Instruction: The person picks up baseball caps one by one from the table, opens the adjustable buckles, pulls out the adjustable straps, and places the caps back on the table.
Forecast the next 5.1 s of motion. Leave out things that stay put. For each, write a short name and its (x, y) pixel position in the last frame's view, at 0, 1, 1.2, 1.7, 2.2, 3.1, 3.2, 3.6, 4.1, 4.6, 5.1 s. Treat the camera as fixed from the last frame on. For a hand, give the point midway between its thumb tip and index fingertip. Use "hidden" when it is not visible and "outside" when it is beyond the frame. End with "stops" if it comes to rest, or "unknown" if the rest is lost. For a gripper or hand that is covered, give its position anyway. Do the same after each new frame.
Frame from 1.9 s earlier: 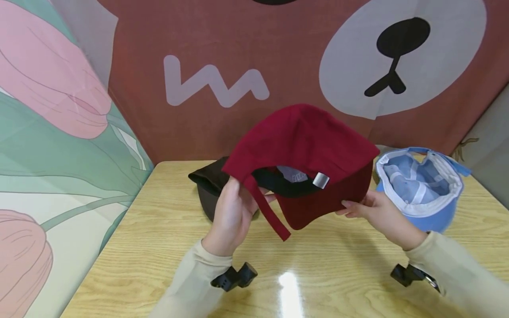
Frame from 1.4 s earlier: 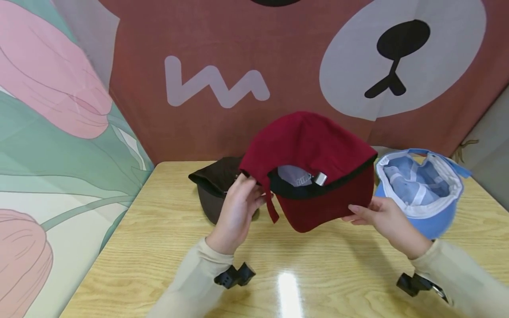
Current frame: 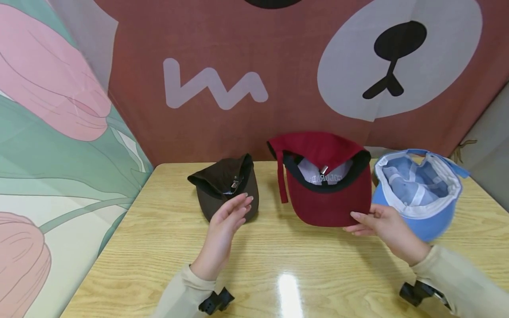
red baseball cap: (324, 178) (319, 192) (318, 192) (317, 189) stops
right hand: (353, 216) (347, 220) (346, 219) (343, 215) (349, 208) (376, 209) (379, 209) (389, 209) (412, 206) (431, 203) (449, 202)

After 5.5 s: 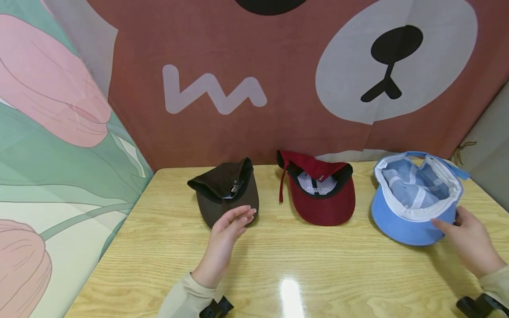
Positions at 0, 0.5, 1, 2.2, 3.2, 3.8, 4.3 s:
light blue baseball cap: (417, 196) (417, 197) (421, 197) (400, 182) (361, 198) (348, 205) (338, 207)
left hand: (249, 212) (249, 212) (248, 213) (249, 212) (258, 212) (278, 212) (292, 218)
right hand: (449, 209) (446, 215) (468, 216) (458, 191) (425, 198) (414, 204) (406, 208)

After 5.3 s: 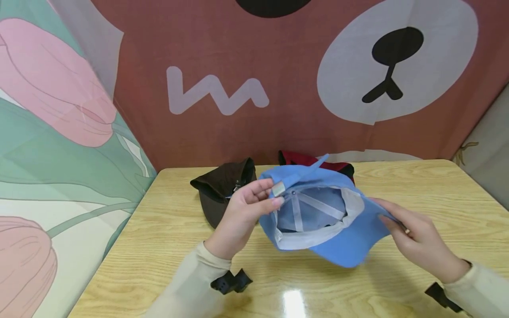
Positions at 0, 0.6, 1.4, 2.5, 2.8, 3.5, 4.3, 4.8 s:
light blue baseball cap: (320, 212) (305, 206) (296, 200) (306, 218) (307, 226) (310, 239) (307, 239) (312, 230)
left hand: (284, 195) (281, 179) (288, 175) (291, 175) (301, 177) (300, 200) (297, 201) (295, 194)
right hand: (377, 208) (348, 200) (302, 171) (307, 168) (308, 174) (305, 191) (310, 189) (311, 182)

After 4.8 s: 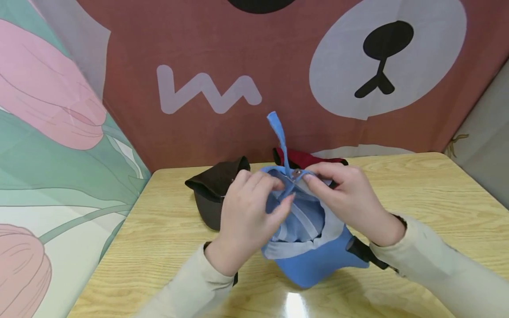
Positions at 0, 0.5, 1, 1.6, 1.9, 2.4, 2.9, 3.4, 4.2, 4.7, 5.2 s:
light blue baseball cap: (306, 228) (298, 229) (301, 229) (301, 231) (300, 232) (301, 232) (303, 233) (305, 237) (310, 227) (311, 227) (313, 217)
left hand: (289, 192) (290, 179) (288, 180) (287, 184) (286, 185) (288, 186) (291, 186) (291, 189) (289, 186) stops
right hand: (305, 180) (304, 177) (305, 183) (303, 187) (303, 188) (306, 183) (310, 185) (314, 188) (317, 180) (318, 178) (323, 172)

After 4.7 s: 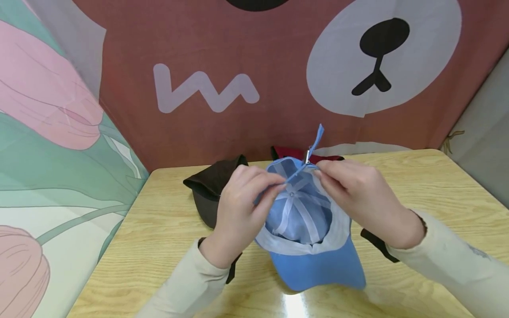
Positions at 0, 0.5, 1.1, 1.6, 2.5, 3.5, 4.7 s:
light blue baseball cap: (309, 224) (311, 214) (310, 221) (311, 219) (312, 219) (316, 218) (316, 216)
right hand: (316, 176) (321, 169) (320, 170) (324, 171) (327, 167) (332, 165) (336, 164)

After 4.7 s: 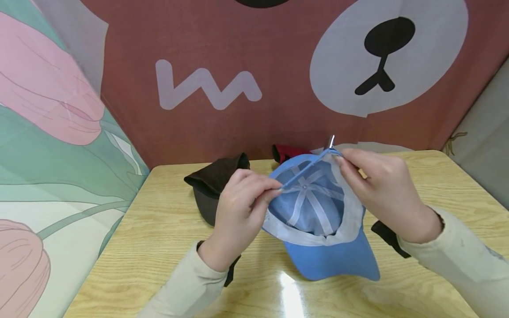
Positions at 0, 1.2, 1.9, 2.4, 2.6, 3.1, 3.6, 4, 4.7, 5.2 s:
light blue baseball cap: (319, 216) (321, 201) (323, 200) (321, 199) (320, 198) (318, 199) (304, 195) (296, 193) (295, 186) (294, 183)
left hand: (283, 189) (298, 206) (288, 200) (275, 197) (278, 203) (279, 201) (267, 194) (261, 193) (258, 190) (255, 188)
right hand: (340, 163) (351, 148) (356, 149) (357, 144) (358, 144) (357, 148) (348, 165) (339, 182) (352, 180) (344, 202)

